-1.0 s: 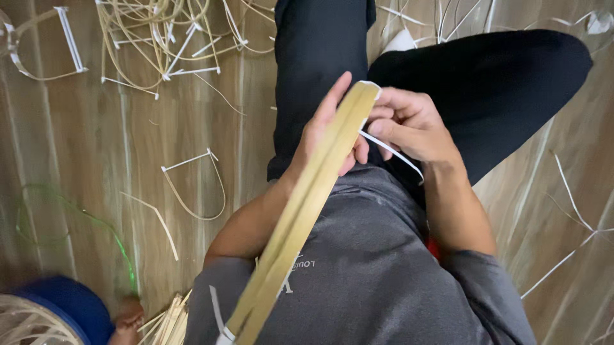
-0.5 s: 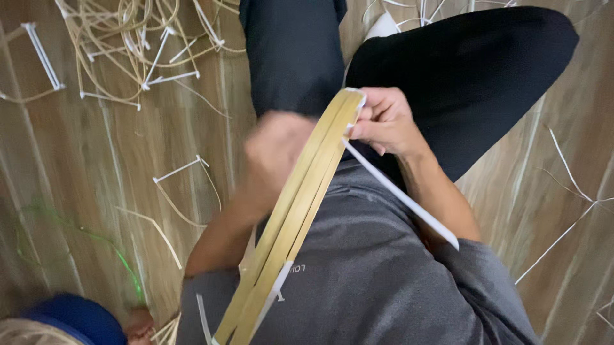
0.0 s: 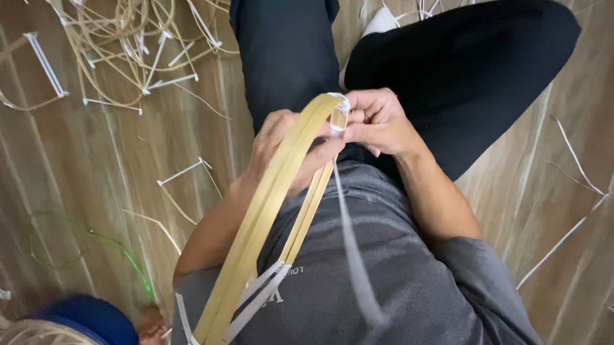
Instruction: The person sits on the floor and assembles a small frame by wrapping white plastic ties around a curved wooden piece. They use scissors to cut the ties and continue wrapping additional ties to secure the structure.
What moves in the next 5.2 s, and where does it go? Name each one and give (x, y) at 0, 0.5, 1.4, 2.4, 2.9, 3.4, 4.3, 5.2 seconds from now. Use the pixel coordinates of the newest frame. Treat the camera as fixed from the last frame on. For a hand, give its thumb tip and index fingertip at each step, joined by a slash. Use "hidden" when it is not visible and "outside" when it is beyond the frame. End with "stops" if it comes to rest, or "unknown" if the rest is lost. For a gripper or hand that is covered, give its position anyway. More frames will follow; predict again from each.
curved wooden frame with white bindings: (273, 213) (272, 203) (259, 202) (258, 203) (348, 211) (302, 203) (310, 222) (290, 17)
white plastic tie strip: (347, 230) (323, 180) (335, 137) (283, 100) (321, 41) (333, 177) (346, 168) hidden
left hand: (334, 154)/(342, 144) (329, 224)/(326, 218) (338, 148)/(342, 139) (232, 50)/(222, 59) (329, 106)/(306, 77) (358, 118)/(348, 99) (313, 117)/(310, 122) (253, 39)/(282, 49)
right hand: (342, 131)/(333, 118) (343, 128)/(331, 115) (345, 130)/(332, 108) (341, 135)/(329, 107) (337, 131)/(337, 79) (335, 135)/(338, 63) (343, 139)/(328, 103) (527, 59)/(523, 60)

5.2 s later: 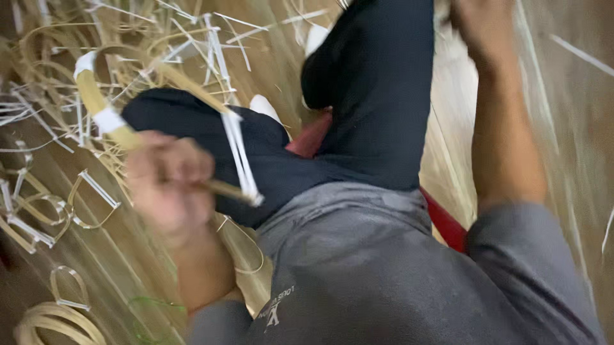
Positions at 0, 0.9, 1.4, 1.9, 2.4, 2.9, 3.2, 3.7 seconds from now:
curved wooden frame with white bindings: (158, 129) (79, 211) (90, 232) (138, 201) (150, 198) (112, 204) (164, 242) (203, 161)
black scissors: hidden hidden outside (223, 248) (222, 241) (244, 220) (230, 214) (257, 172)
left hand: (136, 159)/(165, 151) (72, 339)/(33, 319) (134, 237)/(119, 246) (170, 213)/(147, 218) (197, 206)/(168, 212) (125, 241)/(100, 247) (117, 231)/(104, 233) (241, 252)/(216, 215)
right hand: (446, 8)/(446, 9) (422, 90)/(423, 90) (472, 28)/(474, 27) (232, 277)/(243, 269) (225, 262)/(250, 263) (227, 243)/(237, 239) (219, 246)/(212, 213) (229, 238)/(223, 210)

